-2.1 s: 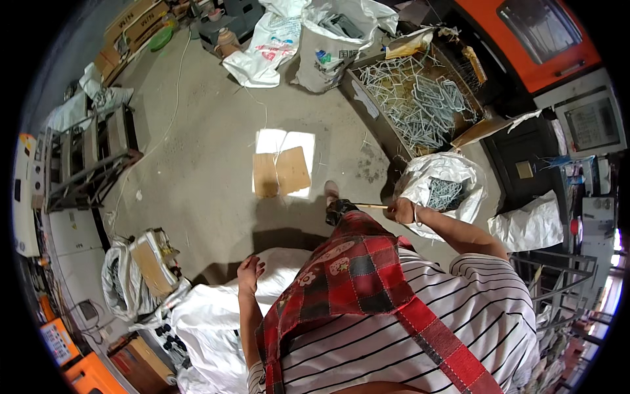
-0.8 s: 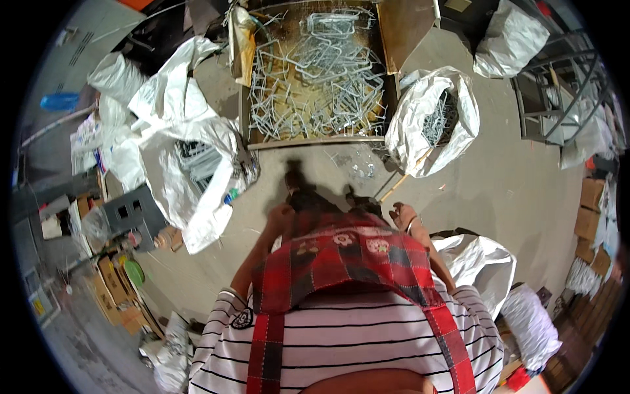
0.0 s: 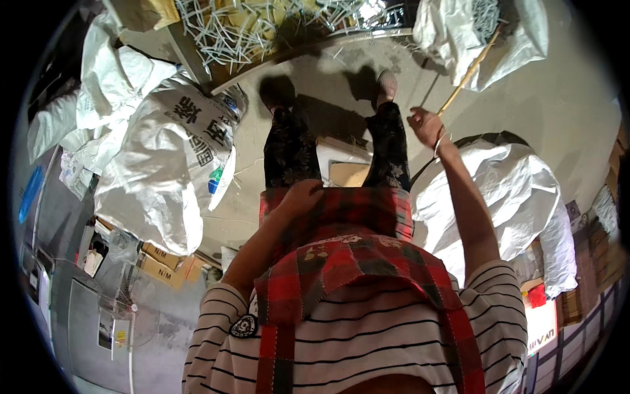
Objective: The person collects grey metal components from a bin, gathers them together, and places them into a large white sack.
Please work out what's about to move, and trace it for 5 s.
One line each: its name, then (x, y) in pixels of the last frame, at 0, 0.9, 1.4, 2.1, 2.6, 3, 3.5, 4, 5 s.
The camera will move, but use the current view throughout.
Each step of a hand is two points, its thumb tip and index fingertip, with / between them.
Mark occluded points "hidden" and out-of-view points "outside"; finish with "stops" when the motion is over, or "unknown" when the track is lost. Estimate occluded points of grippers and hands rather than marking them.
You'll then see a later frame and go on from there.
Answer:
long bamboo stick: (467, 77) (403, 73) (403, 73) (403, 73) (459, 91) (453, 76) (494, 130) (488, 122) (510, 117)
low white stool with cardboard top: (344, 165) (338, 183) (343, 166) hidden hidden hidden hidden hidden hidden
left hand: (321, 192)/(322, 184) (288, 105)/(290, 104) (295, 87)/(296, 85) (278, 55)/(275, 47) (302, 64)/(299, 53) (409, 31)/(436, 27) (456, 37)/(459, 35) (430, 38)/(429, 34) (423, 32)/(426, 24)
right hand: (410, 118)/(413, 111) (360, 164)/(359, 162) (360, 146)/(360, 145) (323, 85)/(324, 79) (464, 72)/(472, 72) (447, 73)/(450, 73) (474, 174)/(481, 165) (482, 132)/(478, 137) (508, 131)/(511, 118)

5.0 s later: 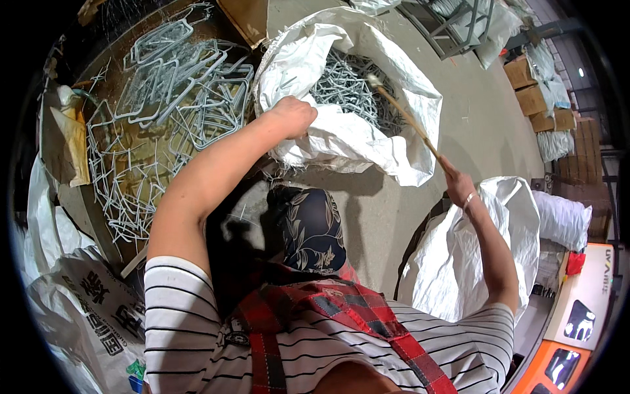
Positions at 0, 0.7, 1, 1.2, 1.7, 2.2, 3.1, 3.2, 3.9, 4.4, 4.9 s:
long bamboo stick: (439, 158) (460, 134) (415, 78) (401, 69) (467, 156) (404, 84) (244, 217) stops
white sack of thin grey scraps: (346, 98) (356, 98) (349, 93) (340, 91) (357, 97) (327, 93) stops
left hand: (303, 131)/(303, 120) (308, 129)/(310, 122) (312, 123)/(314, 119) (320, 118)/(323, 116) (314, 128)/(320, 123) (310, 152)/(311, 128) (109, 160)/(122, 165) (105, 166)/(119, 168) (105, 166)/(121, 168) (109, 161)/(120, 168) (111, 163)/(121, 169)
right hand: (448, 174)/(442, 159) (459, 132)/(458, 132) (421, 84)/(420, 78) (406, 75)/(405, 71) (469, 160)/(460, 150) (414, 92)/(411, 88) (235, 78)/(242, 77) (228, 82)/(236, 82) (237, 114)/(249, 110) (244, 109)/(249, 110) (256, 100)/(268, 98)

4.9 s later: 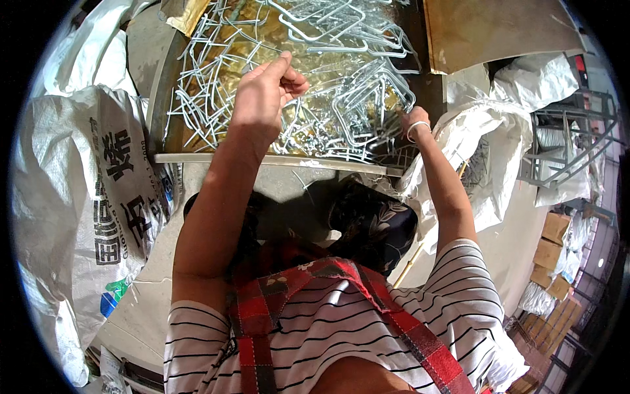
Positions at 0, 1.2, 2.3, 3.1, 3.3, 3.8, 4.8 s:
bundle of grey rectangular frames: (369, 98) (347, 102) (364, 45) (360, 66) (365, 67) (356, 60) (303, 37)
left hand: (285, 53)/(292, 71) (284, 54)/(291, 72) (293, 33)/(295, 35) (282, 51)/(282, 55) (254, 41)/(255, 40) (294, 37)/(309, 50) (265, 25)/(276, 24)
right hand: (401, 111)/(409, 117) (374, 91)/(365, 82) (404, 37)/(406, 30) (401, 50)/(403, 45) (402, 51)/(403, 45) (391, 49)/(399, 49) (359, 70)/(354, 72)

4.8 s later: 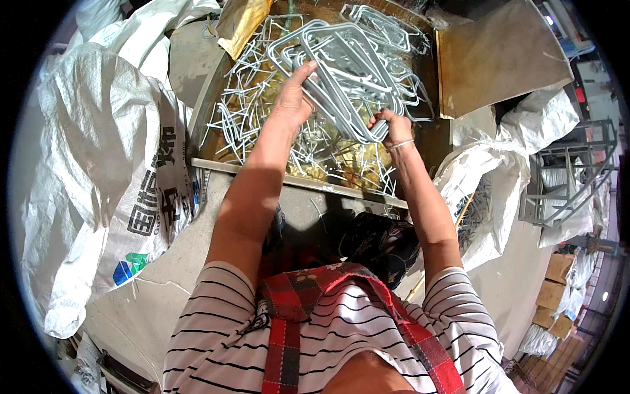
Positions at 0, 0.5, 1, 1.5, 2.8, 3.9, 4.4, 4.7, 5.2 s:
large white sack with printed characters: (108, 172) (108, 172) (108, 172) (108, 172) (108, 172) (108, 172) (108, 172) (108, 172) (90, 186)
bundle of grey rectangular frames: (340, 79) (277, 77) (349, 102) (318, 80) (342, 89) (351, 129) (329, 109) hidden (63, 207)
left hand: (312, 64)/(319, 65) (245, 56)/(251, 55) (365, 102)/(365, 88) (320, 63)/(324, 65) (371, 128)/(368, 109) (348, 92)/(358, 92) (296, 148)/(304, 88) unknown
right hand: (380, 112)/(376, 113) (433, 135)/(435, 136) (402, 100)/(390, 81) (359, 92)/(394, 72) (446, 123)/(436, 123) (385, 116)/(378, 101) (376, 94)/(372, 83) unknown

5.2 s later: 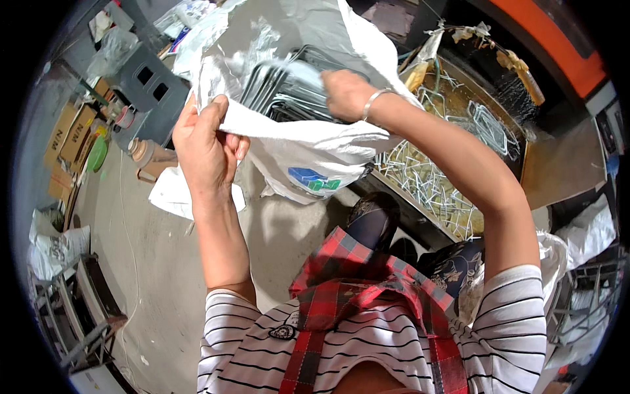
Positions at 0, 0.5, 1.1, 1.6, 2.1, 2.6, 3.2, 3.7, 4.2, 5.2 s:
large white sack with printed characters: (300, 103) (272, 95) (291, 110) stops
bundle of grey rectangular frames: (290, 89) (291, 82) (445, 121) hidden hidden hidden hidden hidden hidden hidden
bundle of grey rectangular frames: hidden hidden (477, 183) (454, 192) (483, 179) (458, 151) (435, 128) (452, 156) (436, 136) (437, 143)
left hand: (220, 97)/(225, 91) (180, 97)/(180, 91) (475, 149)/(474, 141) (470, 155)/(467, 157) (477, 178)/(475, 153) (451, 134)/(449, 137) (461, 138)/(456, 144) (462, 150)/(457, 149) (446, 126)/(443, 122) (453, 138)/(450, 140)
right hand: (332, 96)/(332, 89) (291, 114)/(291, 104) (492, 173)/(493, 176) (467, 201)/(473, 204) (499, 180)/(501, 171) (479, 186)/(482, 188) (495, 188)/(501, 181) (475, 165)/(480, 160) (480, 188)/(481, 187) (466, 202)/(470, 200)

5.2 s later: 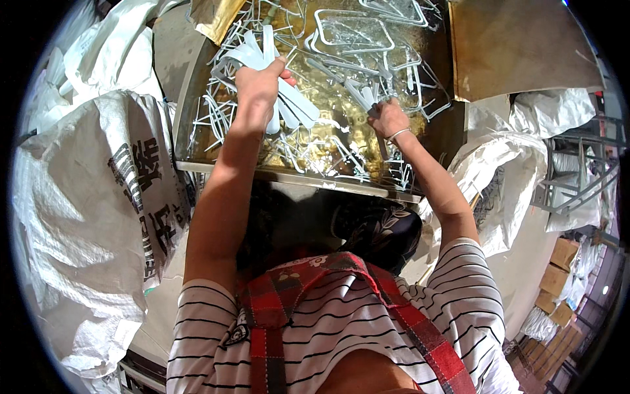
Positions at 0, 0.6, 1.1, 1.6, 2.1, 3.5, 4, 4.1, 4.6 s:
bundle of grey rectangular frames: (266, 81) (303, 122) (289, 121) (291, 120) (274, 95) (283, 70) (319, 65) (329, 77) (289, 67)
left hand: (284, 61)/(283, 64) (319, 100)/(320, 101) (297, 114)/(305, 98) (302, 94)/(309, 95) (309, 90)/(308, 88) (250, 43)/(257, 43) (348, 80)/(341, 70) (354, 84)/(351, 71) (253, 37)/(268, 38)
right hand: (369, 117)/(375, 110) (331, 118)/(328, 117) (363, 94)/(363, 100) (336, 118)/(339, 112) (368, 86)/(370, 93) (423, 117)/(422, 118) (420, 63)/(407, 49) (393, 56)/(384, 44) (336, 96)/(354, 79)

